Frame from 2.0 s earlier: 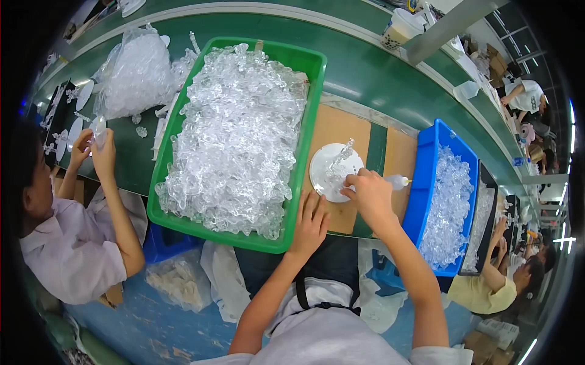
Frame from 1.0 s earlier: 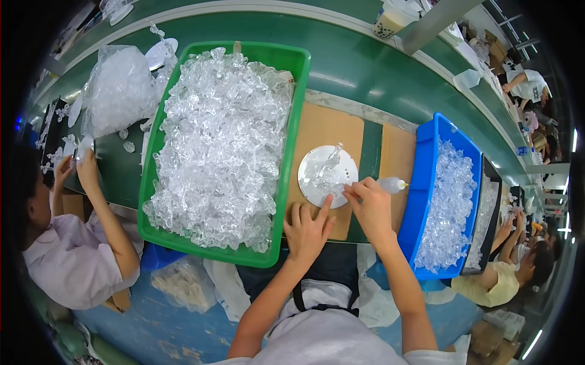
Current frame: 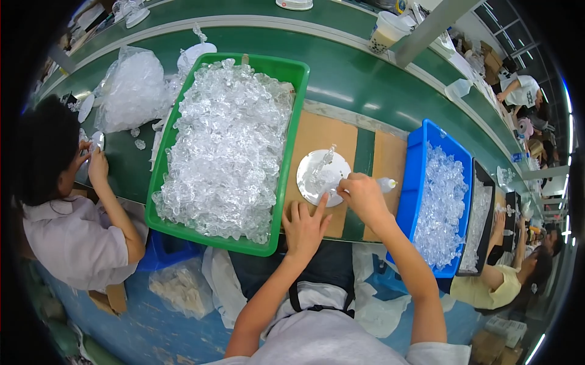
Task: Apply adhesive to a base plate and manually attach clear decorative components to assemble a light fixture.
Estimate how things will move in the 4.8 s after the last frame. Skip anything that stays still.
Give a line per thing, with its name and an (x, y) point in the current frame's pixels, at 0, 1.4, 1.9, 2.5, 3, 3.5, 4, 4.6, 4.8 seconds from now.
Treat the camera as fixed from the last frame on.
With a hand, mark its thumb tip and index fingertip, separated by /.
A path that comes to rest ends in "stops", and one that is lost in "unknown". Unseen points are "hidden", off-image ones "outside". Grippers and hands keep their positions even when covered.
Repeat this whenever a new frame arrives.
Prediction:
small glue bottle with yellow nozzle: (386, 184) (386, 184) (386, 184) (364, 223) (356, 219) (355, 225) (323, 232) (312, 233) (318, 236)
left hand: (328, 215)/(326, 193) (319, 227)/(317, 207) (340, 200)/(341, 181) (323, 193)/(330, 182) (322, 191)/(328, 181) (320, 201)/(326, 192) (297, 227)/(300, 207) stops
right hand: (341, 191)/(343, 188) (342, 193)/(346, 187) (373, 197)/(394, 188) (350, 234)/(359, 220) (343, 229)/(352, 219) (343, 236)/(351, 223) (312, 243)/(324, 233) (307, 239)/(317, 236) (312, 244)/(324, 236)

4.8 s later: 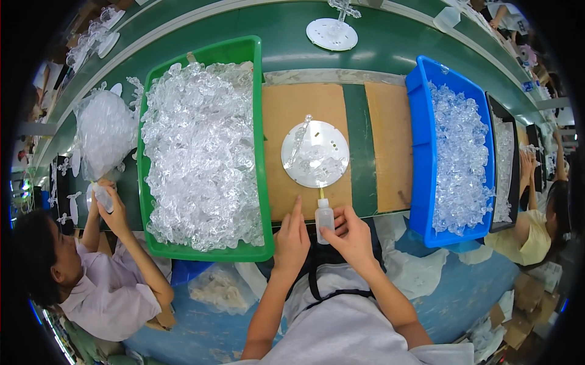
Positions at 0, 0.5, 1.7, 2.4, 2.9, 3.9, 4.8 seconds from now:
white round base plate with clear cross: (314, 154) (314, 154) (308, 125) (386, 26) stops
white round base plate with clear cross: (332, 35) (332, 35) (332, 35) (378, 30) (302, 152) stops
small glue bottle with yellow nozzle: (324, 222) (319, 217) (375, 149) stops
clear plastic ornament: hidden hidden hidden hidden hidden (310, 200) (300, 164)
left hand: (302, 219)/(299, 194) (303, 217)/(300, 192) (307, 202)/(303, 192) (310, 203)/(303, 188) (320, 178)/(311, 154) (317, 201)/(310, 190) (315, 200)/(312, 179)
right hand: (323, 229)/(335, 217) (318, 223)/(329, 216) (317, 104)/(309, 98) (412, 30)/(403, 24) (230, 102)/(232, 91) (339, 215)/(338, 183) (317, 172)/(318, 158)

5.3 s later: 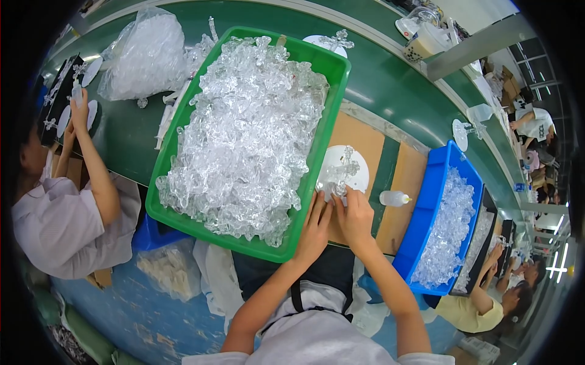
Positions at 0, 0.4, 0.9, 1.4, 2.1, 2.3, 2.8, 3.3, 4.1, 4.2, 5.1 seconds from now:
small glue bottle with yellow nozzle: (394, 198) (394, 198) (394, 198) (394, 198) (394, 198) (394, 198) (394, 198) (394, 198) (394, 198) (394, 198) (377, 229)
clear plastic ornament: (333, 187) (332, 188) (332, 190) (323, 199) stops
left hand: (323, 220)/(328, 202) (324, 220)/(325, 198) (324, 220)/(326, 197) (320, 221)/(320, 202) (307, 226)/(308, 207) (307, 228)/(310, 210) (309, 229)/(312, 210) (314, 229)/(316, 210) (333, 217)/(332, 201) (330, 215)/(331, 199) (323, 212)/(323, 198)
right hand: (337, 198)/(342, 186) (335, 195)/(341, 186) (336, 199)/(339, 188) (410, 97)/(416, 69) (442, 201)/(444, 186) (426, 220)/(429, 210) (445, 223)/(447, 214) (366, 208)/(359, 200) (350, 204)/(351, 193) (357, 205)/(361, 195) (355, 231)/(379, 215)

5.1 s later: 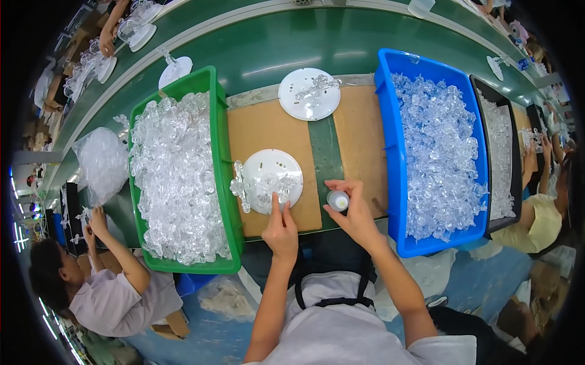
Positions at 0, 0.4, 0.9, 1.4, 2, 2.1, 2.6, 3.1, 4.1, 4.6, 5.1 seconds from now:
small glue bottle with yellow nozzle: (338, 200) (325, 206) (319, 207) (321, 204) (324, 208) (335, 200) (298, 169) (304, 228) (336, 181) (337, 162) (337, 162)
left hand: (285, 205)/(274, 193) (285, 206)/(273, 194) (285, 206)/(274, 193) (285, 205)/(274, 192) (287, 205)/(275, 193) (286, 205)/(275, 193) (288, 206)/(278, 192) (269, 206)/(259, 192) (265, 205)/(260, 193) (268, 205)/(261, 191) (282, 223)/(273, 211)
right hand: (324, 209)/(340, 181) (326, 214)/(323, 191) (322, 217)/(315, 195) (321, 210)/(318, 190) (324, 214)/(322, 194) (323, 210)/(329, 189) (284, 183)/(296, 165) (304, 235)/(310, 216) (326, 187)/(342, 170) (337, 176)/(362, 148) (275, 200)/(275, 193)

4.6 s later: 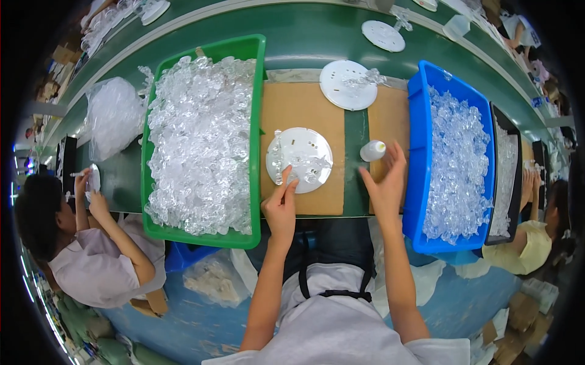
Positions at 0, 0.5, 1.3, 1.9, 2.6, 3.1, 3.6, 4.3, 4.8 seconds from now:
white round base plate with clear cross: (299, 160) (299, 160) (284, 144) (330, 11) (385, 16) stops
white round base plate with clear cross: (383, 36) (383, 36) (383, 36) (383, 36) (461, 47) (295, 154) (305, 167) stops
clear plastic ornament: (312, 170) (309, 172) (314, 155) hidden hidden hidden hidden hidden hidden
clear plastic ornament: hidden hidden hidden hidden hidden hidden (237, 97) (304, 186) (300, 184)
left hand: (290, 184)/(285, 169) (301, 205)/(295, 191) (295, 205)/(292, 194) (291, 208)/(288, 191) (290, 212)/(284, 196) (316, 215)/(302, 193) (334, 217)/(322, 191) (327, 217)/(320, 199) (328, 217)/(321, 198)
right hand: (364, 167)/(393, 146) (303, 179)/(304, 172) (311, 126)/(314, 123) (351, 2)/outside (474, 40)/(476, 38) (314, 127)/(301, 120) (243, 105)/(252, 90) (307, 192)/(315, 180) (310, 191)/(312, 180)

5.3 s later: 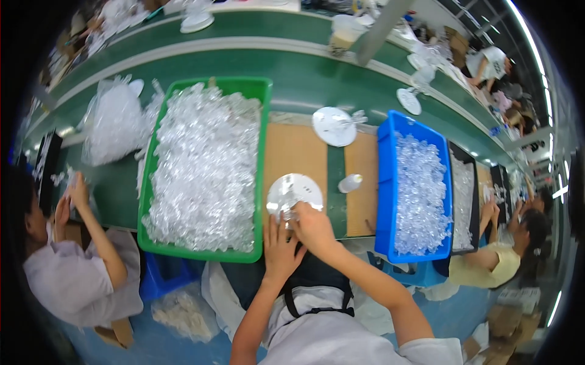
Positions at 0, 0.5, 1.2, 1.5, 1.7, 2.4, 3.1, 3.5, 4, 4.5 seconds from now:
small glue bottle with yellow nozzle: (350, 183) (350, 183) (350, 183) (350, 183) (350, 183) (345, 198) (328, 231) (332, 228) (331, 227) (334, 233)
clear plastic ornament: hidden hidden (369, 195) (308, 206) (302, 204) stops
left hand: (305, 245)/(299, 225) (296, 238)/(294, 216) (299, 238)/(298, 217) (293, 238)/(294, 220) (293, 235)/(294, 217) (294, 223)/(292, 210) stops
right hand: (292, 219)/(297, 212) (392, 169)/(393, 155) (372, 203)/(377, 192) (320, 211)/(312, 203) (318, 207)/(309, 203) (339, 207)/(349, 191) (325, 240)/(324, 223) (327, 234)/(328, 219) (327, 232)/(329, 216) (327, 241)/(331, 223)

